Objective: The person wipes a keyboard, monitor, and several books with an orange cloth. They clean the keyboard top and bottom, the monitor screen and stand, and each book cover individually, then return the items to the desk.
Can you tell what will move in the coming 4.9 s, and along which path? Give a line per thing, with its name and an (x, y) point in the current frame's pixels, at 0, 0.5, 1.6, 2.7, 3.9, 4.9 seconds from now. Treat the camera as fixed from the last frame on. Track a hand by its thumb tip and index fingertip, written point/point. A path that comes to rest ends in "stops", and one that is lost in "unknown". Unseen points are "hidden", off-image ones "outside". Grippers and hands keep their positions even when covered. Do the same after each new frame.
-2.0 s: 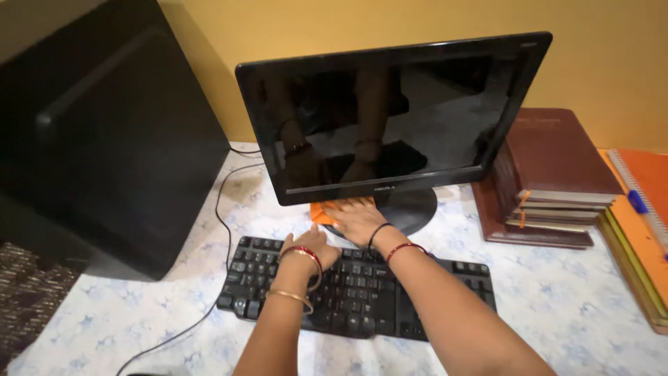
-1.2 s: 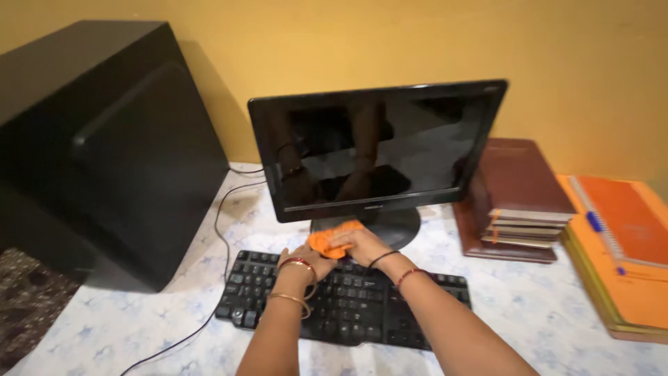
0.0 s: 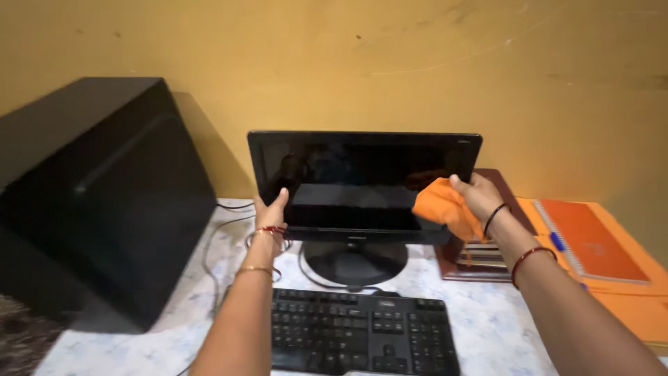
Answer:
orange cloth: (444, 207) (438, 250) (310, 351) (361, 268) (335, 246) (302, 295)
black monitor: (363, 188) (367, 202) (310, 242) (294, 228) (292, 215) (295, 221)
left hand: (287, 189)/(259, 187) (357, 172)/(335, 161) (292, 266)/(295, 225) (272, 287)/(259, 274) (274, 279)/(263, 268) (277, 281)/(269, 275)
right hand: (453, 176)/(449, 179) (442, 223)/(464, 233) (312, 322)/(318, 317) (359, 281)/(367, 256) (320, 265)/(319, 248) (304, 309)/(286, 307)

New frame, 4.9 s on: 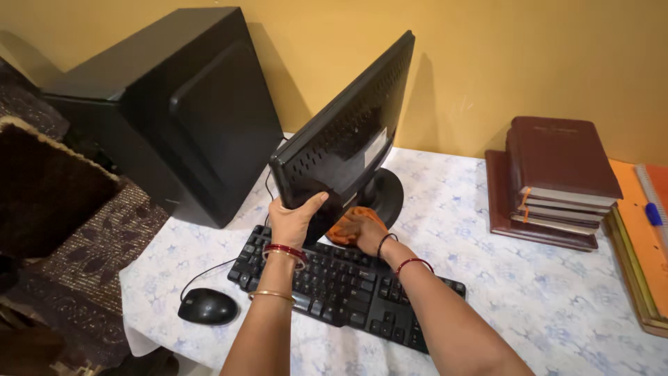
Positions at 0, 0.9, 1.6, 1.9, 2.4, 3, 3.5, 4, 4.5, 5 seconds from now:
orange cloth: (353, 225) (414, 230) (408, 326) (401, 312) (379, 209) (374, 208) (411, 162) (514, 167) (540, 115) (532, 153)
black monitor: (344, 141) (349, 144) (342, 154) (342, 154) (342, 154) (339, 147) (385, 140) (421, 141) (422, 122) (423, 120)
left hand: (324, 196)/(318, 191) (330, 204)/(322, 194) (405, 310)/(402, 292) (394, 293)/(411, 295) (314, 237)/(276, 217) (316, 226)/(292, 215) (384, 238)/(365, 229) (426, 191)/(408, 175) (360, 187)/(341, 162) (354, 178)/(320, 144)
right hand: (353, 237)/(337, 233) (430, 231)/(426, 210) (441, 351)/(429, 310) (403, 330)/(411, 291) (380, 202)/(397, 188) (367, 202)/(371, 199) (382, 149)/(397, 147) (496, 171)/(505, 151) (535, 118)/(535, 109) (515, 143)/(536, 132)

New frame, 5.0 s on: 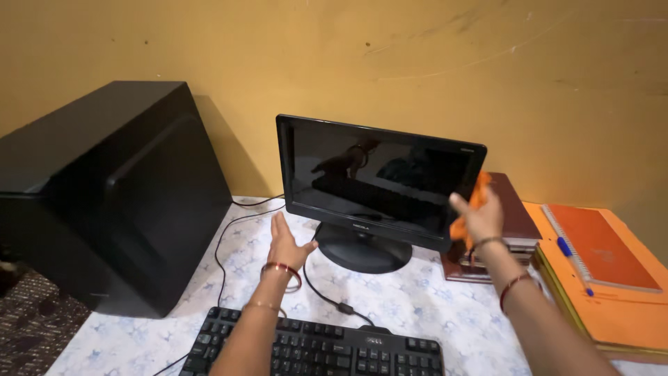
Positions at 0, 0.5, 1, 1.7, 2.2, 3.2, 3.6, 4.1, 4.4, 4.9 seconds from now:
orange cloth: (470, 209) (464, 232) (451, 200) (438, 208) (379, 233) (337, 226) (373, 234) (443, 150) (397, 124) (273, 150)
black monitor: (376, 185) (379, 178) (355, 166) (357, 164) (353, 165) (353, 165) (353, 165) (353, 165) (349, 159) (350, 159)
left hand: (315, 243)/(277, 211) (317, 198)/(279, 172) (297, 201)/(270, 185) (301, 195)/(258, 174) (333, 267)/(315, 239) (335, 261)/(316, 236) (328, 257)/(306, 231) (275, 192)/(244, 169) (263, 179)/(265, 156) (270, 171)/(262, 151)
right hand: (455, 202)/(469, 191) (445, 225)/(459, 210) (437, 191)/(454, 188) (428, 196)/(446, 189) (374, 238)/(382, 230) (342, 230)/(344, 224) (385, 248)/(374, 230) (418, 165)/(448, 142) (378, 141)/(398, 122) (280, 171)/(272, 152)

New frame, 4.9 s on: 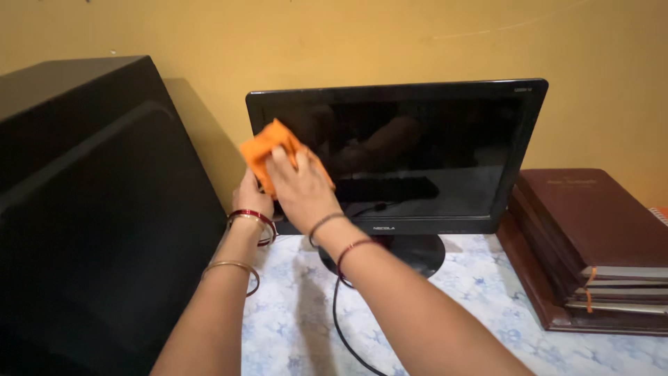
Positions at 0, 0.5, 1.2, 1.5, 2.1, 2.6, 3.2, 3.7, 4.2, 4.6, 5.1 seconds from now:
orange cloth: (273, 153) (346, 213) (471, 230) (559, 324) outside outside outside outside outside (500, 317) (427, 314)
black keyboard cable: (347, 343) (347, 343) (347, 343) (347, 343) (347, 343) (347, 343) (347, 343) (347, 343) (347, 343) (347, 343) (414, 341)
left hand: (272, 182)/(260, 156) (274, 212)/(269, 192) (291, 239)/(281, 223) (294, 269)/(283, 252) outside outside outside outside outside outside/(425, 339) outside/(425, 364)
right hand: (284, 182)/(273, 156) (363, 235)/(344, 217) (471, 248)/(470, 224) (559, 316)/(549, 289) outside outside outside outside outside/(556, 354) (502, 330)/(504, 297) (441, 352)/(430, 303)

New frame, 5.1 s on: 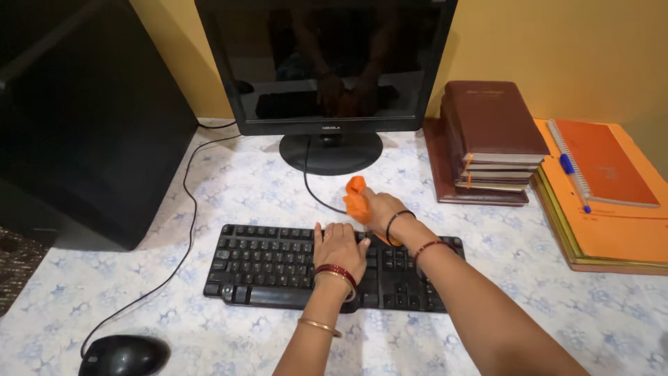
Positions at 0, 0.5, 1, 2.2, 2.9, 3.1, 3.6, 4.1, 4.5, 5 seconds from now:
orange cloth: (359, 203) (381, 200) (424, 180) (333, 160) (344, 157) (316, 154) (413, 187) (463, 278) (466, 303) (455, 269)
black keyboard: (334, 268) (334, 268) (334, 268) (334, 268) (334, 268) (334, 268) (334, 268) (344, 286) (345, 291) (333, 263)
black keyboard cable: (336, 210) (354, 187) (362, 186) (366, 195) (375, 196) (348, 188) (360, 201) (316, 196) stops
left hand: (368, 240)/(350, 232) (365, 217)/(358, 212) (377, 205)/(375, 205) (380, 214)/(384, 213) (379, 204)/(385, 204) (377, 210)/(377, 211) (362, 206)/(357, 202) (260, 278)/(219, 244) (262, 310)/(212, 266) (253, 286)/(203, 252)
right hand: (366, 228)/(363, 195) (369, 203)/(367, 199) (420, 167)/(413, 164) (332, 160)/(339, 147) (336, 157)/(334, 152) (317, 154)/(319, 143) (403, 175)/(415, 160) (451, 280)/(462, 243) (445, 324)/(474, 268) (439, 300)/(464, 242)

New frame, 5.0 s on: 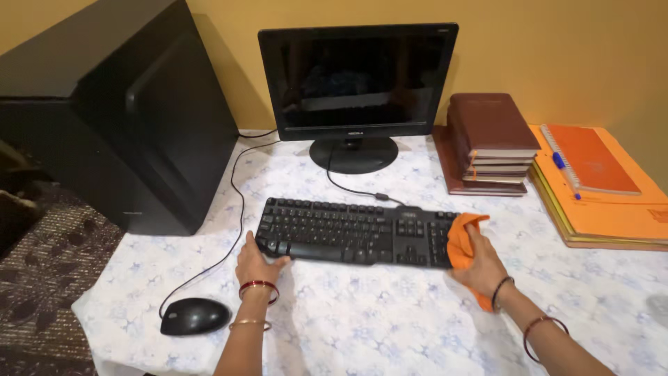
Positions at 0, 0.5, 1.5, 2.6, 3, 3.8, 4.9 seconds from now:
orange cloth: (463, 247) (447, 230) (586, 331) (525, 227) (524, 228) (528, 224) (451, 305)
black keyboard: (360, 234) (348, 213) stops
maroon hardcover book: (493, 122) (493, 122) (493, 122) (493, 122) (498, 121) (503, 135) (474, 309)
left hand: (289, 261)/(248, 231) (292, 239)/(252, 226) (479, 291)/(446, 262) (467, 181)/(440, 168) (459, 146)/(462, 154) (464, 148)/(455, 152) (393, 284)/(405, 285)
right hand: (450, 274)/(471, 224) (435, 248)/(453, 214) (569, 334)/(578, 298) (510, 230)/(519, 221) (511, 231)/(517, 225) (516, 227)/(517, 224) (444, 344)/(449, 301)

